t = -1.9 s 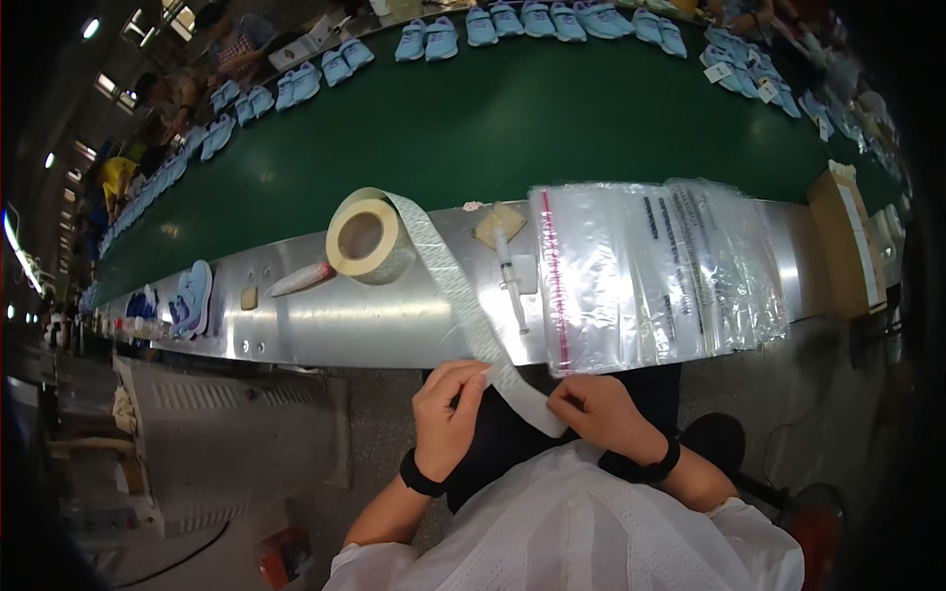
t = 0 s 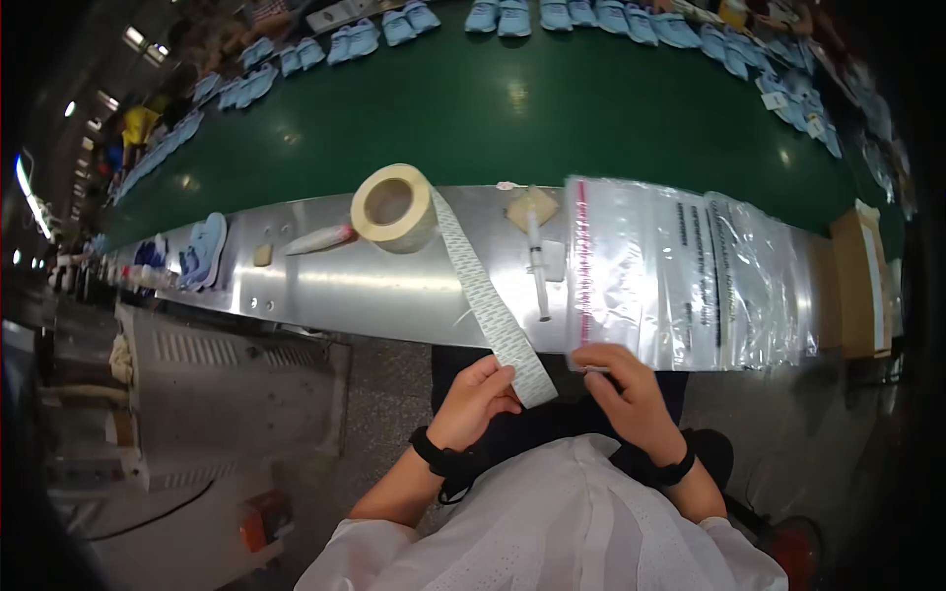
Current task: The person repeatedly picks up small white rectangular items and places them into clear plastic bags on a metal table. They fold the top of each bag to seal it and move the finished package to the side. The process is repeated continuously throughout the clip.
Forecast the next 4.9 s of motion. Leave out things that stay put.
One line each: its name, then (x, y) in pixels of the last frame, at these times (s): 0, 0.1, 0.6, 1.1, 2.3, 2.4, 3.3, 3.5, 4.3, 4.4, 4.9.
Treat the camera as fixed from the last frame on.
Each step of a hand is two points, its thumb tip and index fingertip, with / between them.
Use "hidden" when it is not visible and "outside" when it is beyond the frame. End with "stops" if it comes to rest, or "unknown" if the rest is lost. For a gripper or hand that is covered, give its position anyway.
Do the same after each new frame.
roll of white labels with backing strip: (482, 295) (460, 301) (473, 282) (486, 269) (488, 261) (488, 261) (488, 261) (479, 286) (462, 279) (469, 265) (460, 260)
small white label: hidden hidden (519, 394) (525, 384) (640, 284) (640, 287) hidden hidden hidden hidden hidden
small white label: hidden hidden hidden hidden hidden hidden hidden hidden hidden (506, 375) (557, 335)
clear plastic bag: (639, 273) (639, 273) (639, 273) (639, 273) (654, 247) (653, 251) (737, 274) (745, 273) stops
left hand: (508, 367)/(522, 368) (494, 365)/(510, 361) (525, 394)/(527, 372) (528, 380)/(535, 369) (639, 262)/(650, 267) (640, 263)/(649, 267) (482, 370)/(489, 372) (511, 369)/(522, 370) (506, 371)/(503, 350) (514, 375)/(515, 351) (541, 352)/(550, 323)
right hand: (590, 382)/(583, 357) (543, 389)/(533, 382) (542, 393)/(537, 386) (545, 382)/(544, 378) (676, 290)/(677, 288) (664, 296)/(667, 290) (770, 336)/(789, 325) (603, 365)/(597, 350) (532, 367)/(535, 363) (524, 365)/(526, 361) (574, 333)/(584, 333)

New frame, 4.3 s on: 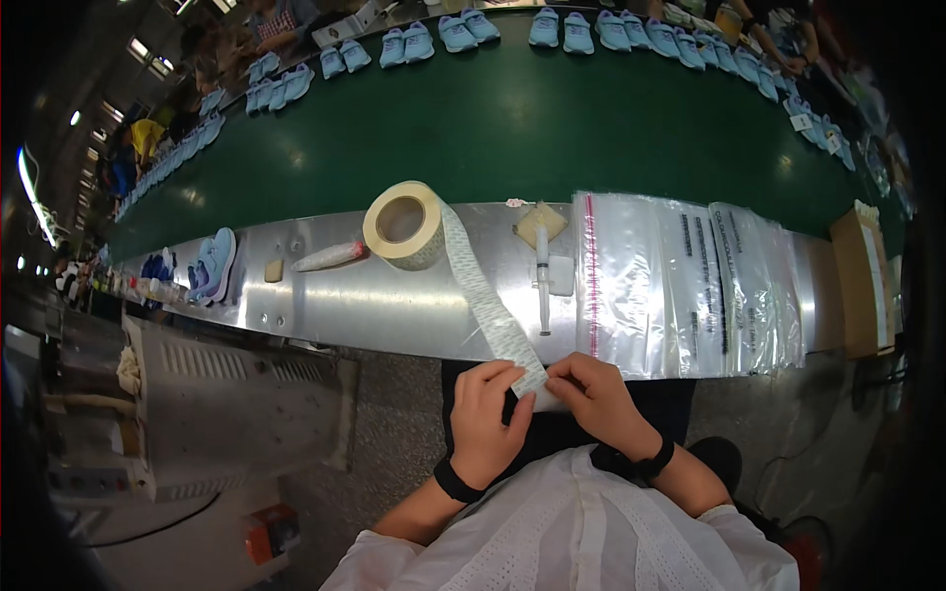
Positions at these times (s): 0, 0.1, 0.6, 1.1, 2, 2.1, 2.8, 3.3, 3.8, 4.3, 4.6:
roll of white labels with backing strip: (482, 300) (488, 285) (477, 278) (477, 278) (477, 278) (477, 278) (487, 308) (496, 343) (501, 275) (482, 283) (482, 283)
small white label: hidden (523, 393) (573, 354) (617, 315) hidden hidden hidden hidden hidden hidden hidden
clear plastic bag: (647, 285) (647, 285) (650, 281) (645, 277) (679, 280) (752, 268) (753, 285) stops
left hand: (523, 389)/(521, 369) (531, 393)/(532, 370) (558, 370)/(567, 342) (611, 303)/(629, 305) (613, 311)/(616, 302) (603, 316)/(587, 287) (519, 379)/(527, 375) (403, 275)/(413, 271) (537, 390)/(538, 381) (598, 373)/(602, 334) (601, 325)/(603, 312)
right hand: (549, 385)/(551, 381) (540, 383)/(542, 379) (589, 350)/(599, 350) (660, 303)/(659, 308) (726, 293)/(708, 286) (779, 309)/(767, 299) (557, 374)/(556, 364) (570, 425)/(576, 422) (543, 388)/(547, 383) (614, 309)/(628, 306) (646, 298)/(648, 304)

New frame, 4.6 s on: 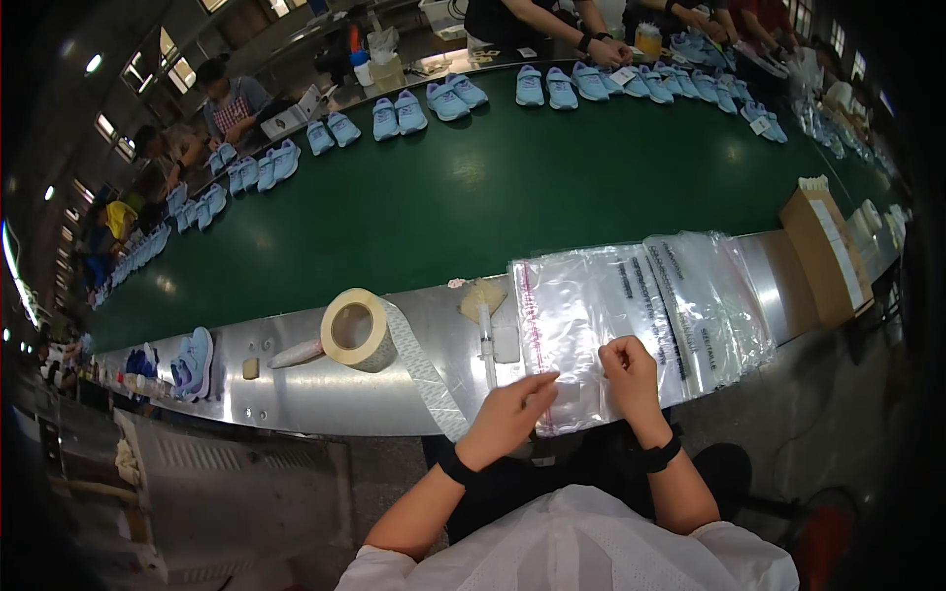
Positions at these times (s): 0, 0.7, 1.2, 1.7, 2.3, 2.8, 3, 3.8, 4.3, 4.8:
roll of white labels with backing strip: (421, 371) (421, 371) (421, 371) (428, 398) (412, 385) (427, 374) (427, 374) (427, 374) (427, 374) (435, 406)
clear plastic bag: (588, 328) (589, 326) (709, 293) (708, 304) (708, 304) (708, 304) (708, 304) (708, 304) hidden hidden
clear plastic bag: hidden hidden (584, 335) (584, 335) (584, 335) (583, 329) (593, 328) (591, 319) (713, 299) (715, 308)
left hand: (553, 387)/(556, 373) (555, 329)/(567, 330) (499, 416)/(518, 415) (471, 441)/(483, 438) (503, 452)/(496, 437) (542, 435)/(542, 410) (567, 445)/(562, 409) (579, 315)/(600, 338) (514, 404)/(523, 386) (481, 451)/(494, 451)
right hand: (599, 349)/(603, 354) (591, 393)/(594, 364) (753, 340)/(759, 334) (526, 446)/(520, 436) (505, 447)/(506, 445) (572, 395)/(581, 392) (581, 367)/(598, 361) (592, 395)/(597, 365) (762, 336)/(756, 332) (568, 435)/(560, 422)

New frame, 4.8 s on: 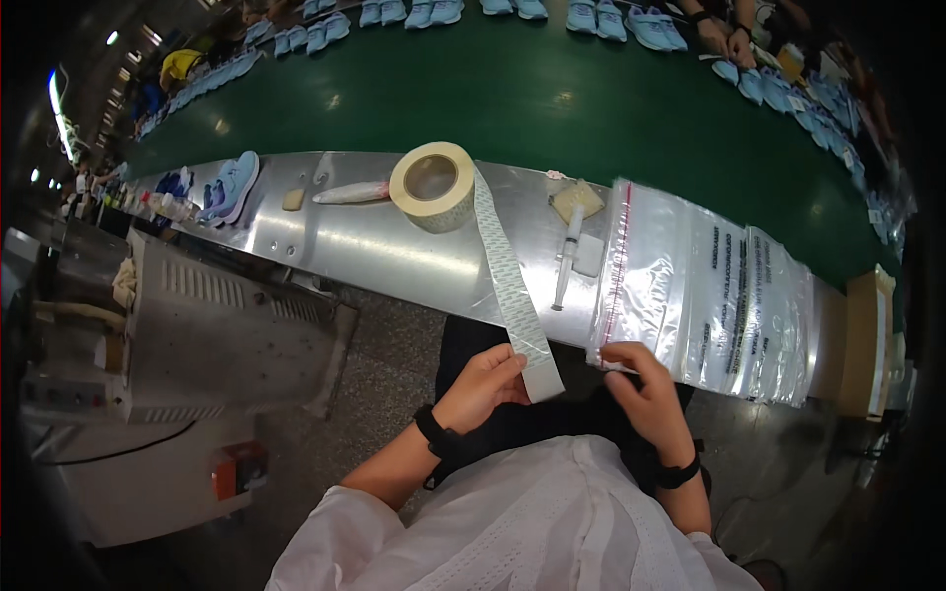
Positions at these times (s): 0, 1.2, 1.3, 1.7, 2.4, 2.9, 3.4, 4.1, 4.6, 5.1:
roll of white labels with backing strip: (508, 287) (525, 247) (525, 247) (525, 247) (525, 247) (498, 263) (515, 260) (542, 257) (525, 236) (525, 236)
small white label: hidden (621, 386) (614, 383) (653, 308) hidden hidden hidden hidden hidden hidden
clear plastic bag: (673, 288) (670, 277) (668, 274) (665, 273) (674, 278) (779, 320) stops
left hand: (525, 356)/(535, 361) (610, 375)/(619, 337) (606, 373)/(614, 337) (642, 287)/(655, 299) (627, 265)/(645, 283) (507, 344)/(507, 357) (518, 328)/(529, 335) (548, 398)/(554, 379) (599, 359)/(605, 342) (613, 359)/(607, 340)
right hand: (621, 372)/(617, 356) (650, 307)/(665, 310) (653, 307)/(667, 310) (671, 298)/(673, 303) (651, 337)/(667, 311) (795, 397)/(805, 399) (562, 356)/(562, 361) (560, 389)/(558, 385) (625, 336)/(640, 335) (645, 301)/(655, 304)

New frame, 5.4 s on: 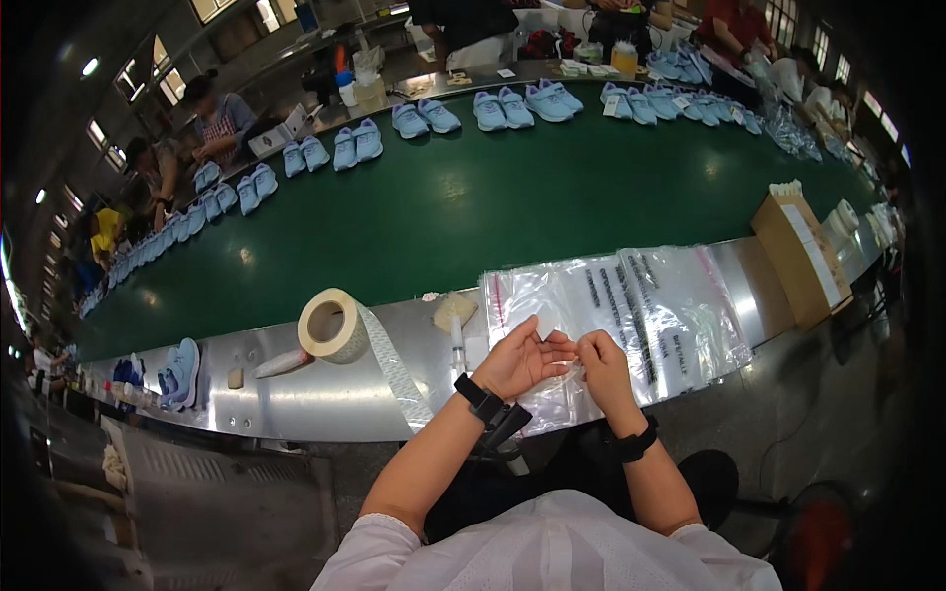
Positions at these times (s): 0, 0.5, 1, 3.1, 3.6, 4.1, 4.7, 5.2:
roll of white labels with backing strip: (393, 369) (393, 369) (393, 369) (393, 369) (393, 369) (416, 395) (396, 373) (407, 369)
small white label: hidden hidden hidden hidden hidden hidden (453, 460) (552, 438)
clear plastic bag: (554, 328) (555, 334) (683, 313) (689, 317) (689, 317) hidden hidden hidden
clear plastic bag: hidden hidden (551, 351) (569, 333) (573, 349) (688, 319) stops
left hand: (534, 322)/(566, 345) (541, 314)/(561, 332) (428, 460)/(429, 453) (567, 332)/(582, 340) (453, 390)/(493, 388) (460, 455)/(472, 449) (460, 457)/(455, 440) (531, 429)/(528, 398)
right hand: (585, 348)/(583, 353) (561, 391)/(566, 370) (743, 345)/(754, 339) (596, 345)/(595, 346) (637, 348)/(629, 338) (630, 398)/(629, 373) (465, 451)/(464, 447) (540, 379)/(557, 371)

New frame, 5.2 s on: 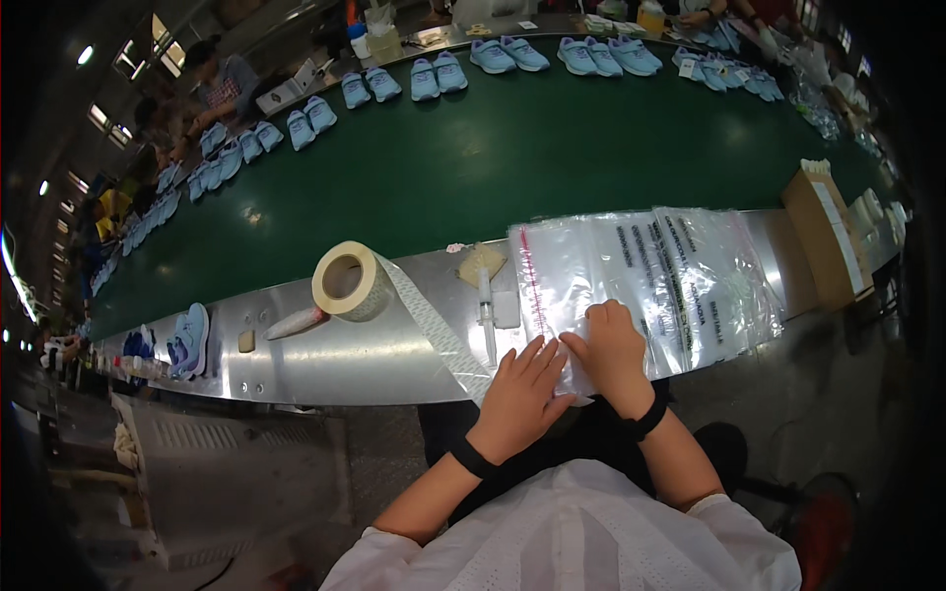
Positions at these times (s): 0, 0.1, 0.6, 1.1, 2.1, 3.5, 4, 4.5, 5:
roll of white labels with backing strip: (435, 328) (435, 328) (435, 328) (435, 328) (424, 350) (469, 304) (446, 320) stops
small white label: (581, 400) (583, 382) (590, 299) hidden hidden hidden hidden hidden hidden
small white label: hidden hidden hidden hidden hidden (506, 406) (583, 413) (574, 290) hidden
clear plastic bag: (588, 293) (592, 292) (592, 286) (592, 291) (720, 282) stops
left hand: (560, 391)/(558, 357) (567, 393)/(561, 356) (580, 283)/(603, 290) (549, 291)/(573, 299) (465, 398)/(486, 399) (497, 413)/(501, 406) (569, 409)/(567, 371) (562, 285)/(587, 299) (552, 286)/(569, 297)
right hand: (568, 337)/(586, 329) (574, 329)/(591, 323) (626, 309)/(625, 310) (599, 348)/(600, 324) (500, 398)/(498, 402) (510, 407)/(520, 406) (584, 334)/(597, 331) (623, 318)/(619, 323) (604, 350)/(611, 327)

